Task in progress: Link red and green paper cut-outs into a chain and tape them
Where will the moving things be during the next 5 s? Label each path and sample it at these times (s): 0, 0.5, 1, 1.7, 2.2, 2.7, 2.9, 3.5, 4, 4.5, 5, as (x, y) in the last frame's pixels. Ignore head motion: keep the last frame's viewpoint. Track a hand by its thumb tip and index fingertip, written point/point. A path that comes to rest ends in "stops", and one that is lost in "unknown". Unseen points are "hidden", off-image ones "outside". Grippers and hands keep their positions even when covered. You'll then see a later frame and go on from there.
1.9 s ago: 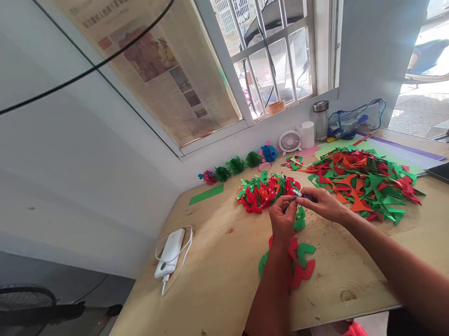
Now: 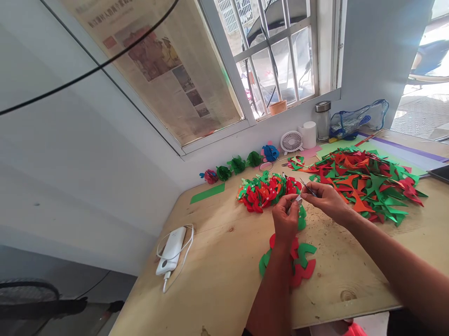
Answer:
left hand: (298, 201)/(298, 197) (295, 199)/(295, 199) (289, 197)/(289, 199) stops

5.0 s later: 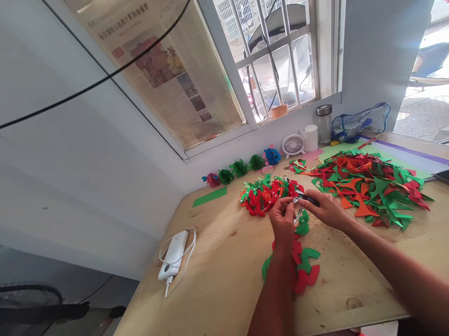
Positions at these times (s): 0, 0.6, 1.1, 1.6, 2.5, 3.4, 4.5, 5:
blue-handled thread snips: (308, 198) (309, 201) (308, 200) (308, 200) (315, 189) (326, 181) (300, 207) (297, 211)
thin tape roll: (298, 213) (299, 216) (299, 216) (300, 215) (300, 211) hidden (324, 203) (324, 203)
left hand: (294, 202)/(295, 201) (299, 204)/(298, 202) (298, 204)/(298, 202) (298, 204)/(298, 203) (297, 201)/(296, 197) (331, 203)/(334, 193) (284, 210)/(285, 204) (284, 212)/(288, 207)
right hand: (298, 201)/(306, 206) (298, 204)/(305, 210) (297, 205)/(305, 211) (298, 204)/(307, 210) (305, 191)/(312, 197) (316, 181)/(318, 187) (295, 210)/(305, 210) (293, 215)/(301, 213)

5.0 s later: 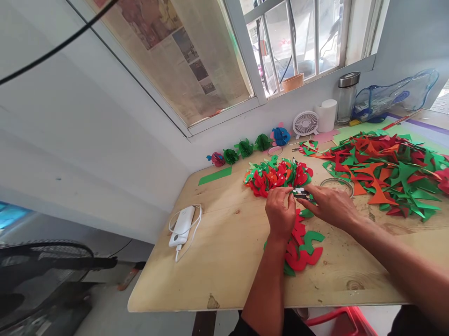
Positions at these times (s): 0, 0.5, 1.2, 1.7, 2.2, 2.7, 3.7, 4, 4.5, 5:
left hand: (291, 195)/(295, 190) (290, 196)/(295, 194) (290, 196)/(291, 184) (290, 198)/(293, 185) (290, 197)/(293, 186) (289, 197)/(293, 188) (291, 198)/(296, 186) (291, 198)/(297, 188) (288, 198)/(291, 189) (287, 194)/(280, 185)

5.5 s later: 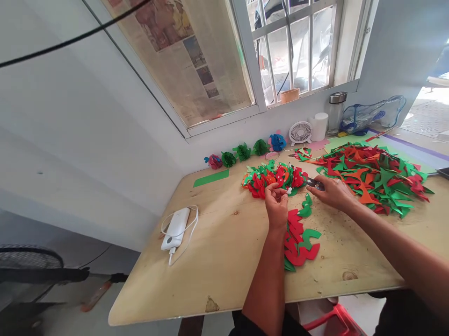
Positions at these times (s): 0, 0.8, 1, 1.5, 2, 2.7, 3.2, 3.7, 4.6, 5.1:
blue-handled thread snips: (315, 184) (336, 200) (342, 204) (358, 216) stops
green paper cut-out: (306, 207) (306, 207) (306, 207) (306, 207) (306, 207) (306, 207) (312, 202) (306, 194) (296, 194) (294, 198)
left hand: (287, 195)/(279, 186) (301, 199)/(292, 186) (303, 200)/(295, 186) (306, 201)/(300, 186) (301, 200)/(293, 186) (311, 214)/(305, 183) (299, 207)/(299, 180) (297, 204)/(289, 179) (297, 200)/(283, 178) (295, 201)/(283, 178)
right hand: (308, 188)/(313, 187) (329, 197)/(333, 198) (318, 199)/(318, 203) (310, 202)/(310, 203) (313, 203)/(315, 207) (320, 199)/(319, 198) (321, 199)/(321, 196) (311, 191)/(321, 177) (301, 198)/(305, 184) (308, 196)/(308, 179)

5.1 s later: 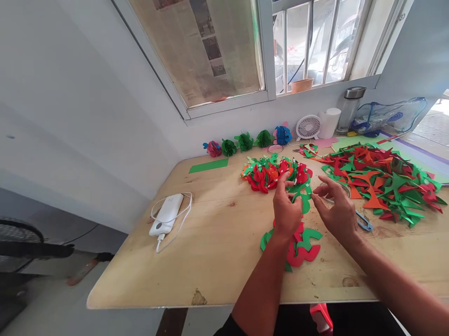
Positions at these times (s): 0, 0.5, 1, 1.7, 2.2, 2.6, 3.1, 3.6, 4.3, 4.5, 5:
green paper cut-out: (302, 195) (300, 197) (298, 196) (299, 193) (304, 192) (310, 194) (308, 195) (310, 196) (305, 185) (299, 178) (295, 174)
left hand: (299, 199)/(288, 173) (299, 199)/(289, 172) (299, 198)/(288, 174) (297, 196)/(285, 175) (303, 196)/(290, 174) (304, 190)/(288, 172) (308, 199)/(293, 173) (311, 203)/(296, 174) (286, 189)/(272, 172) (283, 188)/(270, 174) (277, 189)/(265, 176)
right hand: (315, 195)/(318, 177) (311, 200)/(304, 186) (308, 203)/(299, 192) (312, 201)/(307, 187) (310, 197)/(312, 180) (313, 196)/(317, 178) (315, 192)/(315, 180) (317, 192)/(319, 180) (308, 172)/(311, 165) (304, 166)/(307, 160) (303, 205)/(296, 196)

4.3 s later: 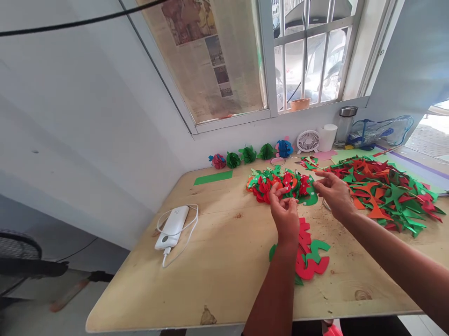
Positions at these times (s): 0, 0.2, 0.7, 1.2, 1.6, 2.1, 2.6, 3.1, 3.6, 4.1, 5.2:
green paper cut-out: (309, 195) (302, 188) (299, 185) stops
red paper cut-out: (304, 231) (304, 231) (304, 231) (304, 231) (302, 226) (307, 213) (311, 196) (307, 205) (311, 197) (308, 205) (308, 207)
left hand: (293, 199)/(279, 184) (289, 198)/(276, 185) (284, 199)/(272, 187) (284, 200)/(274, 187) (284, 199)/(272, 187) (288, 200)/(276, 188) (292, 198)/(279, 187) (293, 202)/(280, 186) (296, 202)/(282, 187) (290, 202)/(276, 186) (305, 207)/(290, 181)
right hand: (311, 182)/(314, 176) (307, 177)/(310, 171) (309, 215)/(301, 206) (309, 227)/(295, 215) (309, 223)/(297, 211) (319, 206)/(311, 194) (327, 193)/(325, 183) (319, 201)/(314, 189) (325, 194)/(325, 184) (320, 199)/(318, 188) (311, 210)/(307, 196)

